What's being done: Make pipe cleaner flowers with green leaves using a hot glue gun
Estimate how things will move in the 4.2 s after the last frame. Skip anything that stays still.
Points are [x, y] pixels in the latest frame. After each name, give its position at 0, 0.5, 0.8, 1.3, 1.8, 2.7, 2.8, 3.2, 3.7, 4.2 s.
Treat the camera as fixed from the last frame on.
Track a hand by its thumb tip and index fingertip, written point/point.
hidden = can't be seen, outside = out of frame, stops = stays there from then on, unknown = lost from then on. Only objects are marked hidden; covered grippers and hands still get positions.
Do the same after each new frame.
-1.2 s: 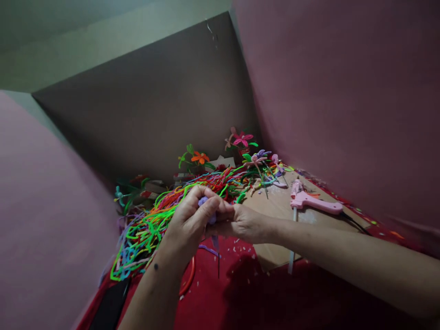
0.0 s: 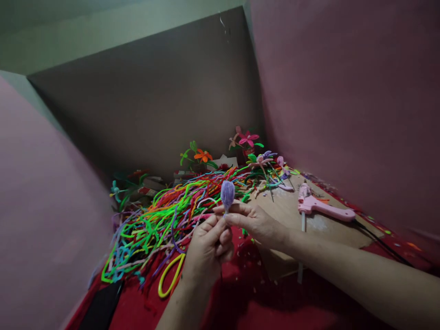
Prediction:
purple pipe cleaner flower: [228, 196] [234, 198] [235, 200] [239, 202] [236, 203] [240, 207] [240, 205] [238, 204] [235, 203] [233, 202]
left hand: [228, 217]/[227, 220] [235, 226]/[236, 223] [229, 224]/[232, 233] [240, 231]/[239, 235] [231, 230]/[237, 227] [235, 233]/[239, 239] [237, 230]/[243, 237] [237, 228]/[239, 238] [231, 226]/[235, 233] [237, 230]/[238, 237]
right hand: [226, 217]/[215, 212] [229, 216]/[223, 215] [229, 225]/[219, 222] [233, 223]/[225, 222] [231, 226]/[223, 222] [235, 223]/[226, 225] [235, 221]/[226, 223] [232, 223]/[225, 222] [234, 220]/[227, 226] [232, 220]/[225, 221]

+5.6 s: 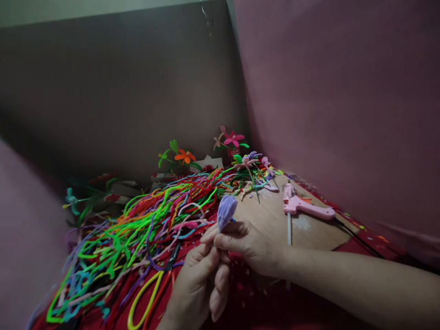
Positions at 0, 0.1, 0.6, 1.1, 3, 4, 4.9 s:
purple pipe cleaner flower: [225, 214] [226, 214] [234, 215] [225, 242] [238, 235] [224, 206] [219, 204]
small yellow-green tape roll: hidden hidden hidden [225, 215] [227, 215] hidden [235, 242]
left hand: [220, 247]/[227, 262] [219, 247]/[227, 261] [225, 242]/[227, 236] [225, 263]/[211, 228] [212, 290]/[215, 272] [221, 238]/[225, 236] [223, 240]/[226, 231]
right hand: [215, 240]/[205, 243] [215, 241]/[203, 243] [218, 235]/[215, 249] [220, 237]/[211, 232] [223, 233]/[214, 233] [215, 235]/[205, 233] [219, 233]/[213, 230]

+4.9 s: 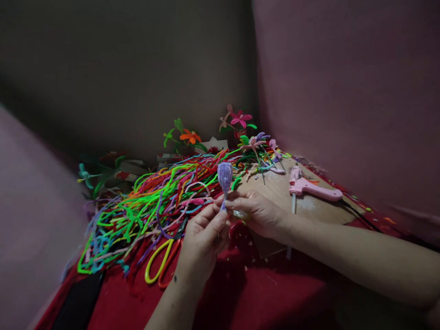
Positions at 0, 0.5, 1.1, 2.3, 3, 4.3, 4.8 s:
purple pipe cleaner flower: [225, 180] [227, 182] [227, 183] [227, 182] [232, 180] [234, 181] [235, 182]
left hand: [229, 212]/[231, 205] [225, 214]/[228, 210] [227, 215]/[229, 216] [224, 211]/[228, 219] [225, 216]/[230, 215] [229, 212]/[235, 221] [228, 218]/[230, 216]

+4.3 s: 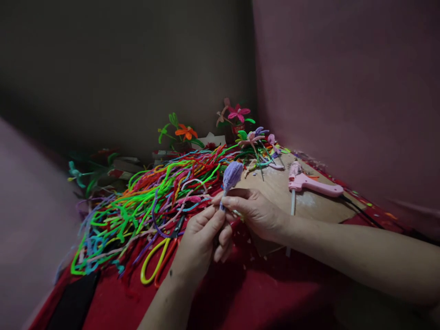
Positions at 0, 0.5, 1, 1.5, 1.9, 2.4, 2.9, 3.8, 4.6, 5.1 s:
purple pipe cleaner flower: [231, 178] [233, 179] [237, 181] [235, 181] [231, 191] [231, 191] [232, 187] [233, 180] [231, 183] [223, 180]
left hand: [226, 210]/[233, 219] [225, 216]/[228, 214] [222, 216]/[227, 207] [213, 210]/[214, 201] [216, 212]/[217, 207] [215, 213]/[216, 207] [216, 216]/[215, 203] [198, 206]/[201, 203] [221, 215]/[226, 214] [220, 215]/[223, 217]
right hand: [224, 201]/[216, 202] [223, 200]/[215, 201] [222, 206]/[215, 198] [223, 207]/[216, 202] [220, 217]/[211, 214] [221, 214]/[210, 208] [220, 212]/[212, 206] [223, 201]/[215, 201] [219, 214]/[209, 203] [220, 211]/[207, 202]

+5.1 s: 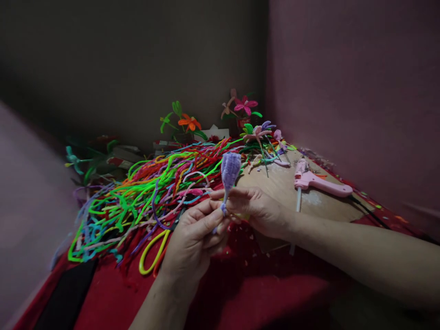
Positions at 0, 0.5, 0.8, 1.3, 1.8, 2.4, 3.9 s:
purple pipe cleaner flower: [230, 172] [229, 173] [236, 176] [212, 171] [220, 184] [229, 183] [234, 172]
small yellow-green tape roll: hidden hidden [241, 217] [222, 209] [227, 224] [224, 217] hidden
left hand: [225, 209]/[227, 211] [231, 210]/[233, 202] [224, 214]/[231, 205] [210, 199]/[209, 209] [215, 212]/[222, 214] [219, 212]/[223, 223] [223, 199]/[224, 207]
right hand: [225, 205]/[211, 195] [225, 203]/[216, 197] [226, 202]/[218, 197] [206, 197]/[196, 195] [214, 212]/[206, 209] [217, 206]/[208, 204] [224, 196]/[214, 198]

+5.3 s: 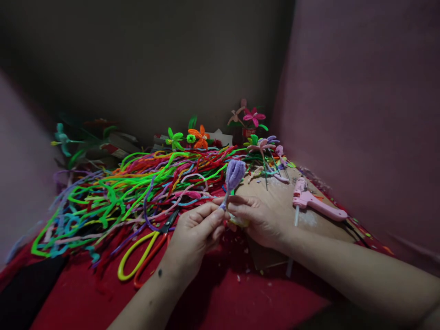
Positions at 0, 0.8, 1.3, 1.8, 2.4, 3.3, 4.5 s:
purple pipe cleaner flower: [234, 176] [234, 179] [236, 177] [239, 181] [238, 179] [243, 185] [241, 181]
left hand: [228, 209]/[225, 224] [226, 221]/[228, 220] [228, 211]/[227, 225] [229, 217]/[229, 218] [227, 212]/[227, 227] [222, 219]/[226, 222] [231, 220]/[233, 220]

